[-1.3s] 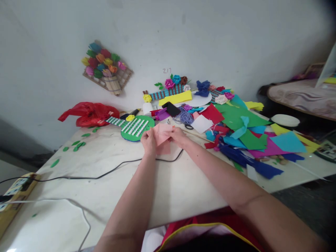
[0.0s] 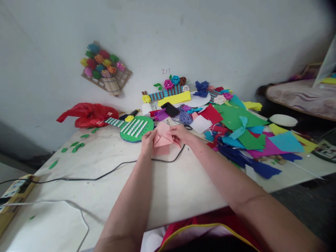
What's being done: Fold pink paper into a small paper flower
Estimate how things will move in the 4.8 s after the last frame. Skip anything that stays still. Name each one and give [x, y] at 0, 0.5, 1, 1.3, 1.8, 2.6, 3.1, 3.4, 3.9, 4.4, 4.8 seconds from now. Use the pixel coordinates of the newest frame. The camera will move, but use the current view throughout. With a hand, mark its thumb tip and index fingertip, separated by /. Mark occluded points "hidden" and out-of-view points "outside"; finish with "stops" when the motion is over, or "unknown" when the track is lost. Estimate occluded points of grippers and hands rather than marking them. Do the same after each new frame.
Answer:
left hand: [157, 131]/[156, 135] [160, 132]/[159, 135] [161, 133]/[161, 134] [161, 133]/[161, 135] [161, 134]/[160, 131] [160, 135]/[160, 132] [160, 133]/[160, 133] [162, 134]/[159, 129] [163, 135]/[161, 130] stops
right hand: [166, 133]/[170, 134] [169, 131]/[169, 132] [169, 131]/[168, 131] [169, 131]/[169, 130] [169, 131]/[167, 128] [170, 130]/[166, 128] [168, 130]/[167, 132] [166, 132]/[164, 128] [166, 130]/[167, 134] [167, 126]/[171, 135] [167, 129]/[171, 135]

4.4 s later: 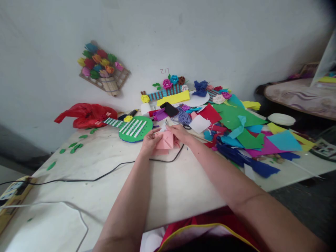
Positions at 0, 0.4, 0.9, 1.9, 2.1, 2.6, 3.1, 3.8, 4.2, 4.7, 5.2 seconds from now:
folded pink paper: [166, 141] [166, 141] [167, 142] [166, 142] [165, 142] [165, 140] [165, 141] [166, 142] [165, 141] [164, 141] [159, 139]
left hand: [163, 136]/[161, 129] [163, 136]/[161, 129] [164, 137]/[162, 129] [164, 137]/[164, 137] [163, 137]/[163, 137] [162, 136]/[162, 136] [163, 136]/[162, 137] [163, 138]/[163, 137] [162, 137]/[162, 138] [162, 136]/[160, 138] [158, 135]/[157, 135]
right hand: [165, 126]/[170, 135] [166, 129]/[170, 135] [164, 133]/[169, 137] [166, 129]/[170, 136] [165, 132]/[171, 136] [168, 125]/[170, 136] [165, 132]/[171, 137] [164, 130]/[169, 139] [163, 133]/[168, 139] [163, 135]/[165, 138] [168, 140]/[153, 133]

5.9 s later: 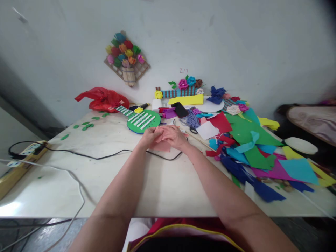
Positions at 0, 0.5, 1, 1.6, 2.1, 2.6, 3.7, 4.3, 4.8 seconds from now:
right hand: [164, 138]/[160, 140] [164, 138]/[161, 140] [164, 139]/[161, 140] [164, 137]/[163, 139] [163, 135]/[163, 138] [165, 136]/[163, 137] [176, 126]/[175, 127] [171, 132]/[171, 127] [171, 130]/[173, 130]

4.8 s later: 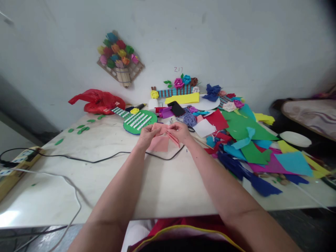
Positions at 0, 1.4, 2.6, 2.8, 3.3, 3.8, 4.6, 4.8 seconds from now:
right hand: [168, 130]/[169, 130] [167, 133]/[167, 131] [171, 126]/[178, 130] [171, 126]/[179, 130] [170, 126]/[177, 130] [169, 125]/[175, 131] [166, 126]/[170, 130] [166, 127]/[169, 130]

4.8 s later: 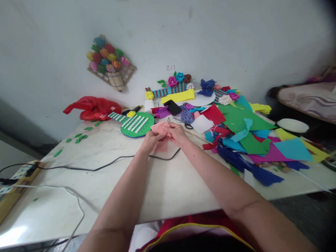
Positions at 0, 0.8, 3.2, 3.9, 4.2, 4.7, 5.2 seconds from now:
folded pink paper: [162, 130] [162, 128] [166, 133] [166, 133] [166, 133] [166, 134] [169, 134]
left hand: [167, 134]/[166, 136] [170, 135]/[170, 138] [161, 132]/[158, 133] [160, 132]/[160, 130] [160, 133]/[160, 130] [158, 132]/[160, 131] [162, 134]/[162, 129]

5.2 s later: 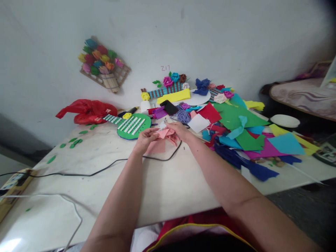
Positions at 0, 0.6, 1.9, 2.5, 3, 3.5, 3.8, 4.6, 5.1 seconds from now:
left hand: [159, 135]/[159, 130] [159, 135]/[158, 131] [157, 135]/[159, 135] [157, 134]/[156, 136] [156, 134]/[157, 135] [155, 132]/[157, 135] [158, 133]/[158, 136] [156, 131]/[154, 134] [159, 134]/[156, 138]
right hand: [165, 124]/[166, 131] [164, 129]/[169, 134] [162, 133]/[167, 136] [162, 133]/[165, 136] [161, 132]/[165, 135] [160, 132]/[164, 135] [160, 132]/[163, 135] [162, 126]/[162, 133] [161, 127]/[163, 134]

